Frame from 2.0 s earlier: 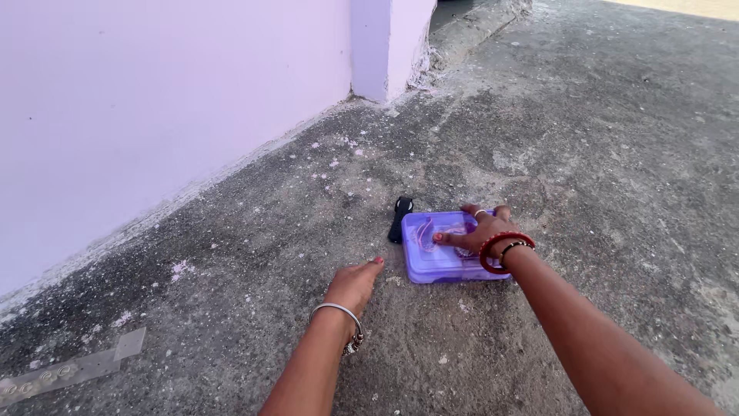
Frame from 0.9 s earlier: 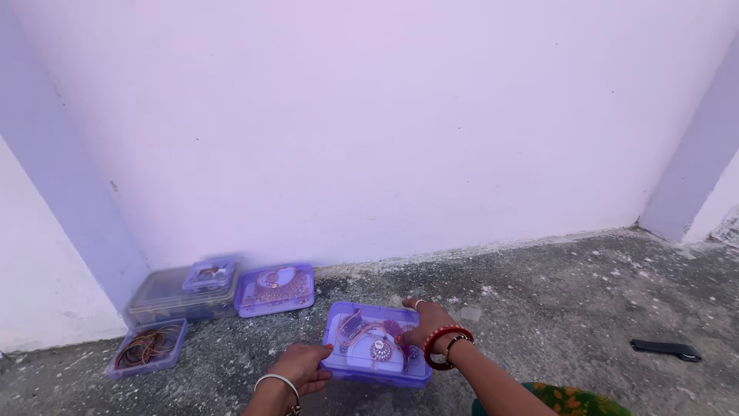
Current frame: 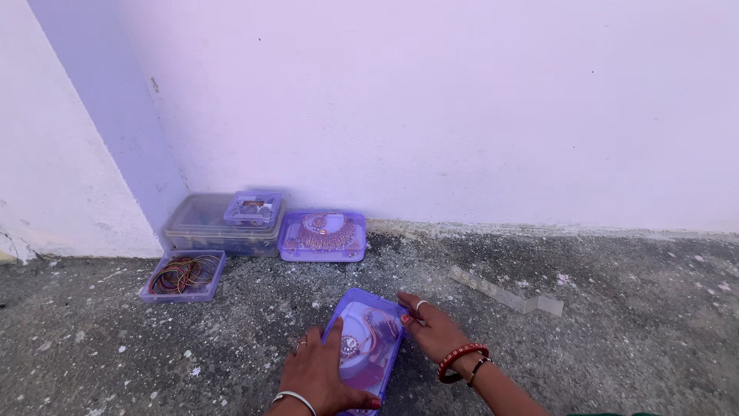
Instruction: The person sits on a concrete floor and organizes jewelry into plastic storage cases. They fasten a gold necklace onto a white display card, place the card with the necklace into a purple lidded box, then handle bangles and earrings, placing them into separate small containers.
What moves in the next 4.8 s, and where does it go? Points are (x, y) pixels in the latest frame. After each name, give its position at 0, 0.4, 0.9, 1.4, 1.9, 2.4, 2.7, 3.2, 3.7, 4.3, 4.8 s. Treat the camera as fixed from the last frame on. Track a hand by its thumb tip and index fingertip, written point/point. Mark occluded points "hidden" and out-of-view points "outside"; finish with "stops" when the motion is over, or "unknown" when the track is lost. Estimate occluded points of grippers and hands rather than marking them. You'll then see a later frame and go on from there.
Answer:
purple lidded jewelry box: (364, 347) (365, 341) (372, 336) (361, 331) (361, 331) (359, 314) (357, 314) (367, 334) stops
white display card with gold pendant and earrings: (359, 344) (362, 333) (369, 328) (361, 324) (364, 324) (366, 354) stops
red necklace with gold cord: hidden (357, 356) (362, 351) (359, 358) (356, 366) (352, 376) stops
left hand: (375, 409)/(331, 319) (328, 364)/(295, 305) (332, 354)/(329, 360) (326, 341)/(303, 343) (319, 333)/(293, 335) (307, 316)/(308, 309) (304, 297)/(309, 296) (314, 304)/(317, 324) (324, 323)/(323, 326) (321, 350)/(336, 339) (324, 333)/(324, 340)
right hand: (404, 314)/(399, 294) (422, 329)/(428, 337) (408, 338)/(418, 337) (393, 346)/(416, 345) (394, 350)/(419, 341) (408, 281)/(403, 259) (400, 297)/(395, 278) (410, 315)/(405, 303) (387, 341)/(388, 336) (370, 350)/(372, 347) (415, 342)/(413, 337)

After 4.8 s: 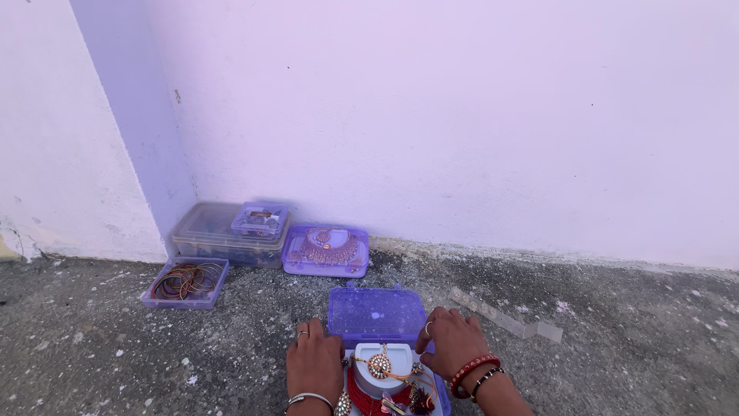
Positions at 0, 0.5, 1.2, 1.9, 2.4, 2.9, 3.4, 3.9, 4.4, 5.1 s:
white display card with gold pendant and earrings: (381, 377) (381, 377) (381, 377) (381, 377) (381, 377) (381, 377) (381, 377) (384, 372) (387, 376) (406, 337)
small jeweled earring: (345, 362) (334, 321) (299, 307) (283, 325) (270, 341) stops
small jeweled earring: (417, 369) (414, 339) hidden hidden (269, 331) stops
left hand: (335, 350)/(334, 357) (336, 329)/(327, 328) (301, 311)/(302, 309) (276, 313)/(278, 305) (275, 319)/(278, 310) (337, 344)/(342, 330) (356, 372)/(352, 337) (353, 380)/(352, 338) (349, 366)/(357, 336) (343, 353)/(352, 331)
right hand: (426, 364)/(423, 359) (423, 348)/(431, 345) (294, 312)/(293, 303) (291, 326)/(290, 319) (326, 314)/(319, 312) (448, 336)/(436, 329) (413, 357)/(409, 347) (405, 371)/(400, 335) (412, 393)/(407, 347) (430, 337)/(422, 308)

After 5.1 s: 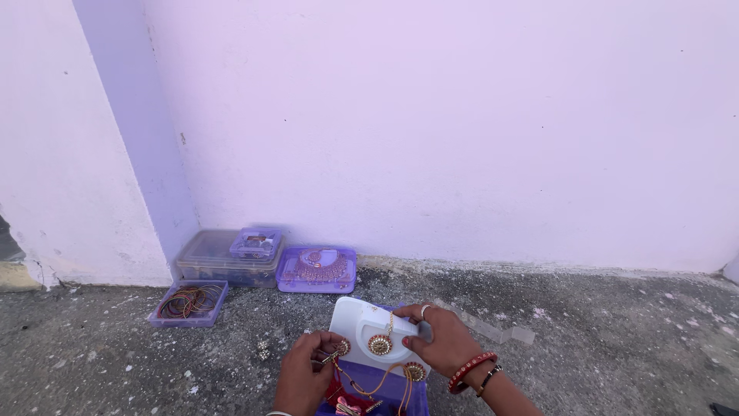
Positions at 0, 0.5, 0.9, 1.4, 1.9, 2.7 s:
purple lidded jewelry box: (379, 385) (379, 385) (379, 385) (379, 385) (365, 363) (274, 363)
white display card with gold pendant and earrings: (380, 341) (396, 320) (391, 338) (408, 349) (435, 352) (424, 359)
red necklace with gold cord: (348, 399) (336, 389) (336, 389) (336, 389) (368, 396) (242, 381)
left hand: (330, 364)/(338, 343) (329, 359)/(329, 333) (337, 349)/(332, 323) (345, 337)/(342, 327) (375, 393)/(363, 353) (246, 405)/(224, 399)
right hand: (406, 343)/(399, 317) (426, 324)/(421, 297) (420, 336)/(411, 310) (435, 330)/(423, 311) (451, 334)/(440, 316) (446, 339)/(432, 320)

